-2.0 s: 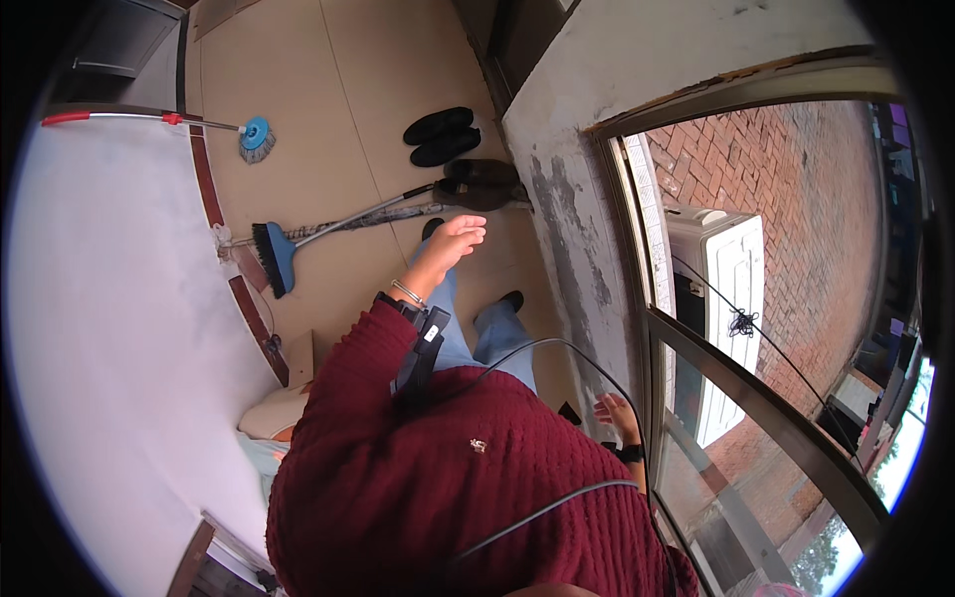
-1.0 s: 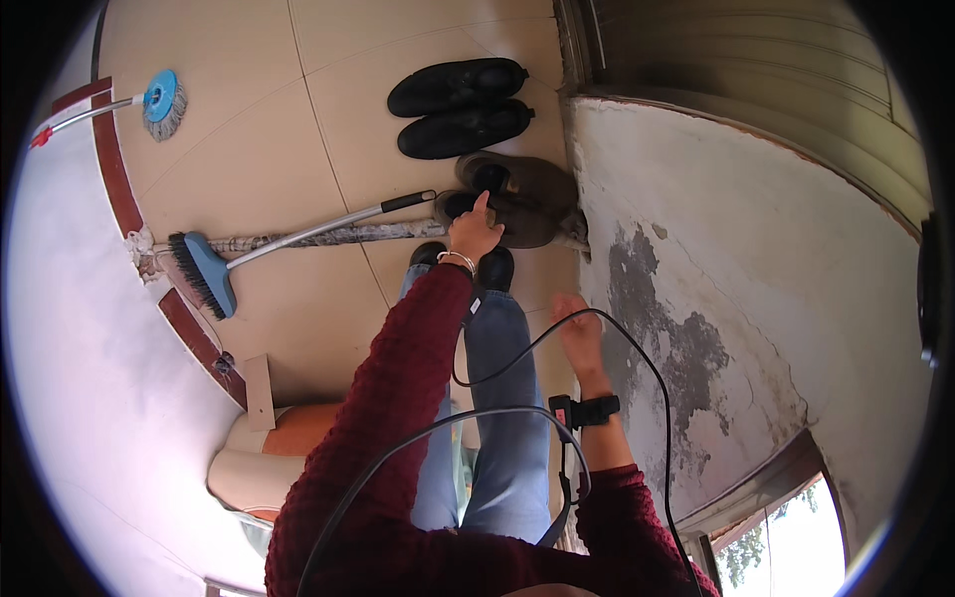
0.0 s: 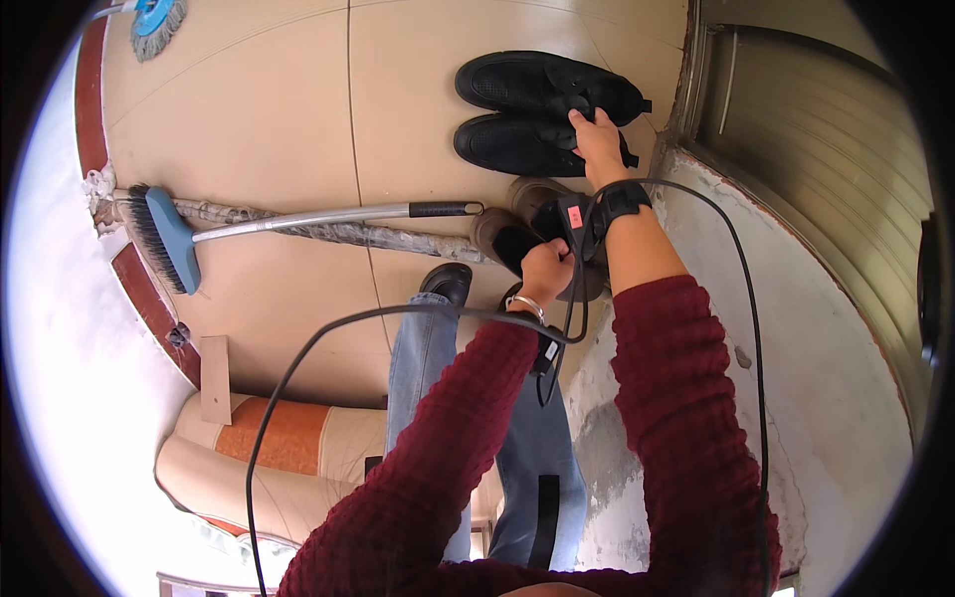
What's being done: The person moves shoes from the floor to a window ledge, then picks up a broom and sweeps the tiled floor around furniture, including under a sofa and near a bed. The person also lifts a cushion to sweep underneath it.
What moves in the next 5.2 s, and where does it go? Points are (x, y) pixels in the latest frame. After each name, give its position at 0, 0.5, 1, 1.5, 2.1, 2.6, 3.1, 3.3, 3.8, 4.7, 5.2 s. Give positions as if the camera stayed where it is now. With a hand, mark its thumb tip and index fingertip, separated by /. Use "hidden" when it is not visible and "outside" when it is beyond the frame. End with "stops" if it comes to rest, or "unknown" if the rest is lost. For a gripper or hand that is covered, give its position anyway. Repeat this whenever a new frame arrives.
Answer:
pair of black leather shoes: (546, 113) (591, 325) hidden outside (760, 555) (738, 568) stops
brown leather shoe: (519, 248) (347, 369) (125, 468) hidden hidden hidden hidden hidden outside (680, 587) (673, 570)
brown leather shoe: (546, 209) (425, 363) (190, 519) outside outside hidden hidden hidden hidden (692, 578) (692, 562)
left hand: (571, 257)/(563, 257) (363, 394)/(348, 400) (132, 526)/(130, 529) unknown
right hand: (571, 109)/(589, 107) (637, 349)/(639, 327) outside (779, 590)/(778, 586) (771, 542)/(773, 533) unknown

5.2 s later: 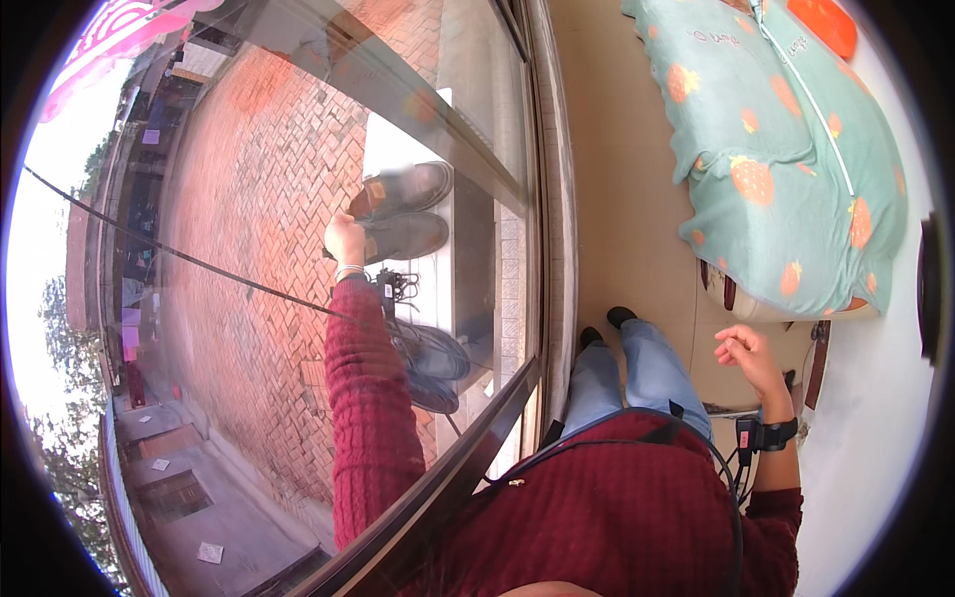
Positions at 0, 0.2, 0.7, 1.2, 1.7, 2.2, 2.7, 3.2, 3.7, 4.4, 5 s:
brown leather shoe: (400, 236) (391, 261) (383, 266) (387, 251) (398, 241) (403, 247) (400, 258) stops
metal-framed sliding window pane: (328, 231) (328, 231) (328, 231) (328, 231) (328, 231) (328, 231) (328, 231) (328, 231) (328, 231) (328, 231) (318, 270)
left hand: (352, 222)/(350, 221) (358, 231)/(356, 227) (397, 283)/(396, 291) (399, 242)/(381, 252) (389, 263)/(373, 252) (382, 271)/(382, 268) (272, 356)/(264, 344) outside outside outside outside
right hand: (730, 341)/(721, 339) (727, 350)/(718, 350) (723, 351)/(714, 350) (719, 351)/(710, 349) (723, 361)/(715, 358) (725, 367)/(718, 365) (710, 285)/(702, 285) (548, 5)/outside outside outside outside

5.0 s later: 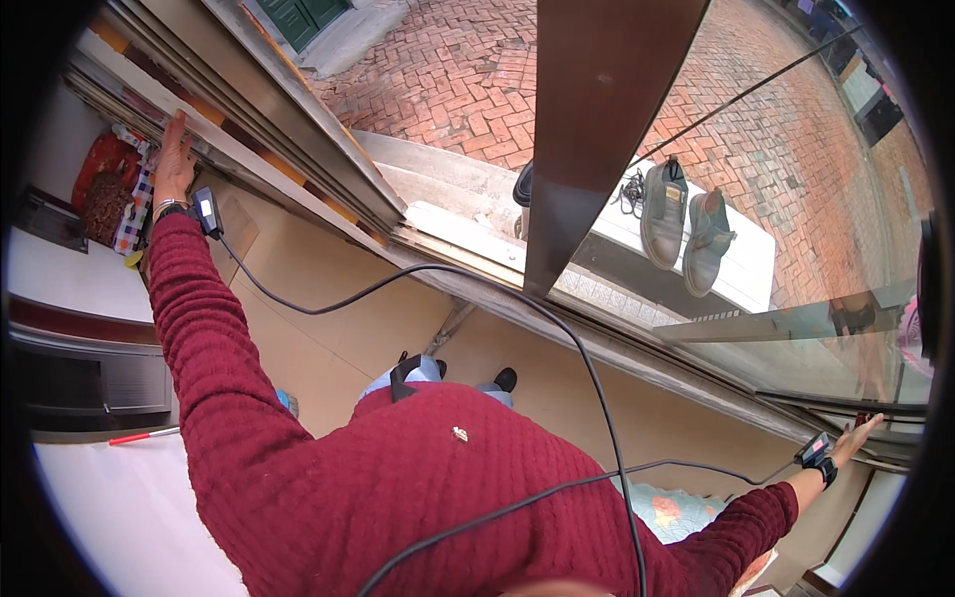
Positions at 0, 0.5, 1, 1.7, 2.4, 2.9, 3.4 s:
metal-framed sliding window pane: (761, 224) (755, 197) (377, 142) (221, 220) stops
left hand: (176, 117)/(173, 122) (176, 115)/(170, 118) (177, 110)/(180, 108) (170, 130)/(171, 104) (184, 303)/(230, 268) (193, 357)/(236, 328) (199, 475)/(204, 465)
right hand: (882, 415)/(877, 415) (900, 417)/(893, 414) (893, 385)/(889, 383) (882, 355)/(878, 344) (282, 290)/(267, 278) (233, 334)/(229, 325) (359, 285)/(367, 283)

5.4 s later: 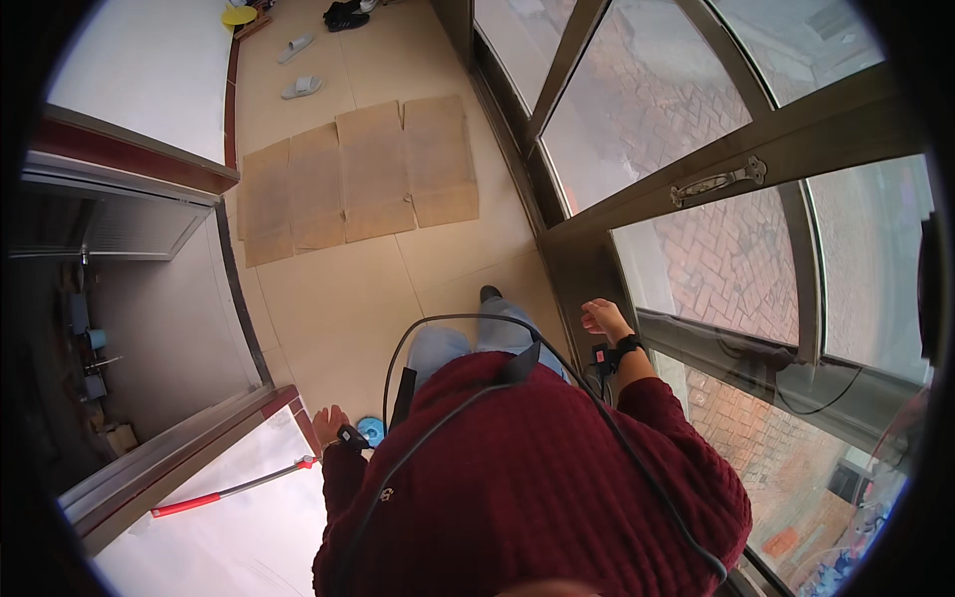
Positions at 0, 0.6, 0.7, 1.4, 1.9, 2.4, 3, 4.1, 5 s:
blue broom with metal handle: (445, 511) (445, 511) (445, 511) (445, 511) (445, 511) (445, 511) (445, 511) (454, 497) (429, 554)
left hand: (318, 405)/(325, 403) (276, 344)/(283, 334) (277, 350)/(283, 339) (570, 424)/(567, 416) (614, 427)/(609, 421) (622, 495)/(620, 494) (582, 539)/(584, 533) (537, 526)/(524, 511) (553, 568)/(545, 561)
right hand: (590, 305)/(585, 310) (520, 162)/(521, 169) (495, 132)/(497, 140) (350, 149)/(359, 154) (372, 275)/(379, 271) (397, 454)/(401, 447) (429, 514)/(433, 510) (494, 491)/(491, 485) (454, 554)/(436, 546)

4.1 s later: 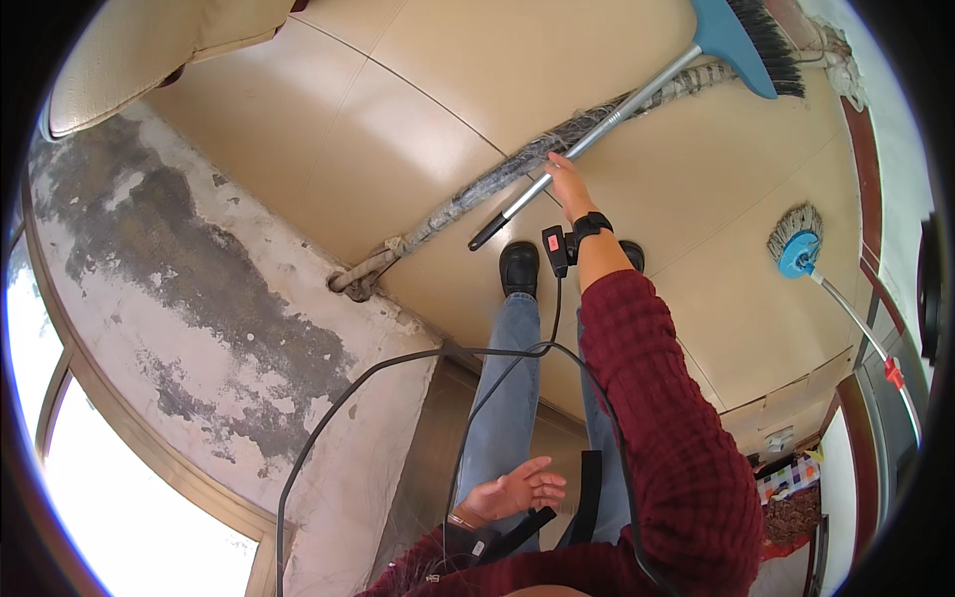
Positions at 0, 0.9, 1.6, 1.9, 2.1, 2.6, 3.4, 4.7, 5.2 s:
blue broom with metal handle: (634, 101) (867, 323) (789, 578) (798, 567) hidden hidden (872, 498) hidden hidden
left hand: (501, 478)/(553, 460) (359, 538)/(390, 513) unknown
right hand: (544, 167)/(547, 157) (767, 493)/(823, 407) unknown

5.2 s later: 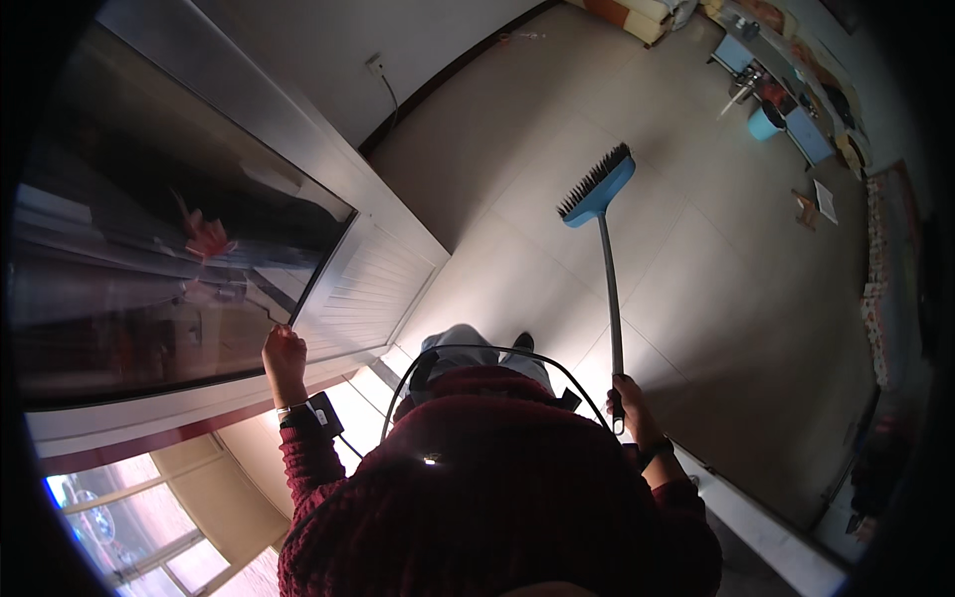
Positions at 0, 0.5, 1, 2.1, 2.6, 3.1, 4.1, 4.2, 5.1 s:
blue broom with metal handle: (609, 261) (549, 171) (477, 149) (526, 91) (408, 95) (520, 65) (594, 55) (592, 52) (543, 9)
left hand: (277, 328)/(280, 329) (370, 264)/(374, 267) (372, 285)/(377, 287) (406, 199)/(411, 198) (371, 150)/(376, 151) (365, 141)/(369, 139) (421, 26)/(426, 27) (424, 22)/(429, 23) (428, 0)/(433, 1)
right hand: (615, 375)/(615, 373) (608, 239)/(611, 242) (557, 142)/(561, 138) (594, 94)/(599, 99) (447, 75)/(452, 77) (559, 61)/(565, 67) (629, 65)/(630, 73) (628, 62)/(629, 71) (561, 18)/(568, 23)

